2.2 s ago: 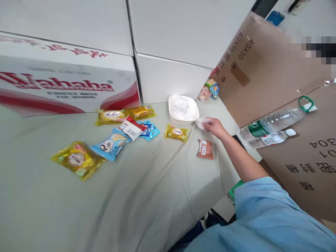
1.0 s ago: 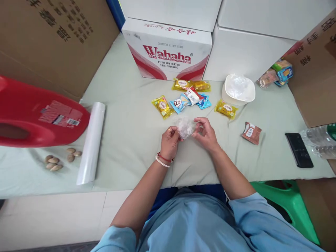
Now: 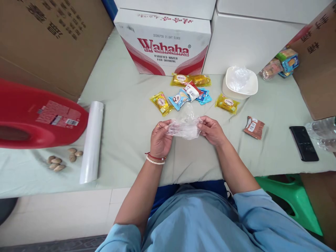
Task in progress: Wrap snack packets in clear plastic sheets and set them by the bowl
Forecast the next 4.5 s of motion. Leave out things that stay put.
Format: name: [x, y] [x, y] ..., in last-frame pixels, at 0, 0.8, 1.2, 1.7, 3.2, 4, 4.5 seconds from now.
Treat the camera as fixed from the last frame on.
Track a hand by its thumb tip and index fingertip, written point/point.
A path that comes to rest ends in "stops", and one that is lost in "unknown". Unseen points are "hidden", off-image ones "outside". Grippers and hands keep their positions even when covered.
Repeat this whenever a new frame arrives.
clear plastic sheet: [184, 127] [190, 118] [191, 117] [197, 120] [211, 143] [201, 148] [193, 153]
left hand: [169, 126]/[167, 129] [176, 129]/[172, 129] [160, 123]/[158, 125] [182, 154]/[190, 146] [190, 166]/[190, 150] [177, 164]/[177, 160] [160, 166]/[162, 163]
right hand: [197, 125]/[197, 123] [204, 115]/[203, 118] [210, 113]/[210, 114] [224, 107]/[223, 105] [250, 148]/[248, 154] [207, 181]/[203, 173] [203, 179]/[195, 183]

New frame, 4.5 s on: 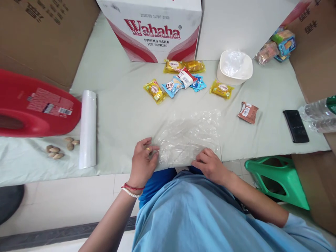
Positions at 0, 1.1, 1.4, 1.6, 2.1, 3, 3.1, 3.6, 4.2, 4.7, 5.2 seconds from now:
clear plastic sheet: [188, 139] [185, 133] [182, 135] [181, 135] stops
light blue snack packet: [173, 86] [173, 86] [173, 86] [173, 86] [173, 86] [190, 86] [192, 98] [175, 131] [172, 130] stops
red and white snack packet: [186, 78] [186, 78] [186, 78] [186, 78] [186, 78] [186, 78] [186, 78] [186, 78] [186, 78] [183, 76] [173, 78]
left hand: [156, 151]/[159, 149] [176, 127]/[176, 115] [169, 125]/[164, 113] [171, 125]/[167, 113] [165, 129]/[161, 115] stops
right hand: [198, 162]/[191, 166] [183, 154]/[182, 138] [202, 152]/[202, 139] [199, 138]/[193, 131] [205, 114]/[204, 110] [192, 87]/[193, 78] [193, 92]/[193, 92] [180, 140]/[174, 127] [176, 136]/[170, 125] [185, 79]/[186, 69] [193, 87]/[192, 84]

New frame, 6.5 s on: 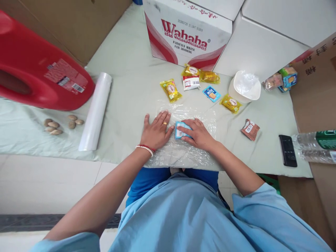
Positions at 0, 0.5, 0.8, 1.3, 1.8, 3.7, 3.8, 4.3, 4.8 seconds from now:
clear plastic sheet: [185, 137] [185, 137] [184, 137] [186, 126] [184, 125] [182, 131] [183, 130] [196, 128] [196, 131]
left hand: [173, 126]/[173, 113] [161, 135]/[167, 121] [156, 167]/[160, 163] [158, 135]/[156, 134] unknown
right hand: [182, 138]/[177, 129] [196, 141]/[192, 126] [206, 168]/[202, 162] [215, 134]/[212, 135] [213, 119]/[211, 120] [189, 136]/[179, 136] [188, 137]/[179, 136] [188, 140]/[184, 140] [204, 129]/[205, 127]

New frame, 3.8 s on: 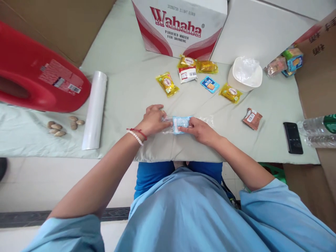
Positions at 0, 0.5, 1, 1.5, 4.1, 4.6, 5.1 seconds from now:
clear plastic sheet: [183, 125] [196, 121] [196, 125] [180, 116] [279, 74] [281, 68] [283, 71]
blue snack packet: [182, 125] [187, 124] [182, 121] [180, 117] [279, 73] [281, 68] [283, 71]
left hand: [172, 121]/[166, 119] [188, 117]/[189, 120] [192, 125]/[193, 131] [187, 132]/[189, 135] unknown
right hand: [187, 130]/[179, 131] [188, 133]/[184, 134] [204, 122]/[205, 120] [182, 116]/[185, 118] [278, 72]/[283, 72] [276, 72]/[272, 75] [217, 88]/[215, 86]

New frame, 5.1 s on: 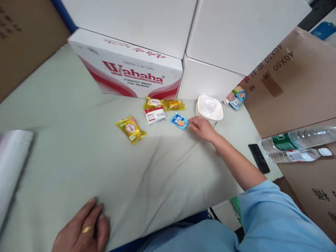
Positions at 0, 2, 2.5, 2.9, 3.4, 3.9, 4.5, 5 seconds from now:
blue snack packet: [180, 121] [171, 150] stops
clear plastic sheet: hidden hidden [215, 102] [224, 118] [172, 188] [170, 208] [162, 205] [163, 207]
left hand: [104, 215]/[103, 206] [97, 217]/[98, 212] unknown
right hand: [187, 126]/[185, 122] [215, 88]/[217, 87] [221, 101]/[225, 102] [229, 114]/[232, 116] [181, 183]/[186, 182] [181, 192]/[185, 190] [178, 208]/[181, 202] [179, 190]/[182, 187]

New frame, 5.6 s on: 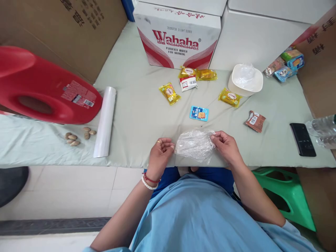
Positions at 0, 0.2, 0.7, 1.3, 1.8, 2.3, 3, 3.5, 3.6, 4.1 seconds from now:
clear plastic sheet: [195, 146] [197, 145] [197, 143] [194, 140] [186, 140] [195, 143] [188, 143] [182, 145] [181, 147] [181, 142]
left hand: [176, 146]/[172, 142] [190, 158]/[191, 151] [190, 150]/[192, 152] [189, 148]/[187, 149] [162, 150]/[155, 149] [172, 146]/[176, 139] [165, 140]/[164, 140] [166, 135]/[164, 138] [163, 135]/[161, 138] [162, 133]/[159, 137]
right hand: [210, 136]/[211, 138] [210, 136]/[211, 139] [218, 141]/[217, 143] [199, 147]/[201, 149] [215, 148]/[217, 151] [223, 149]/[224, 151] [181, 129]/[179, 131] [186, 131]/[181, 133] [187, 131]/[181, 133] [203, 151]/[195, 153]

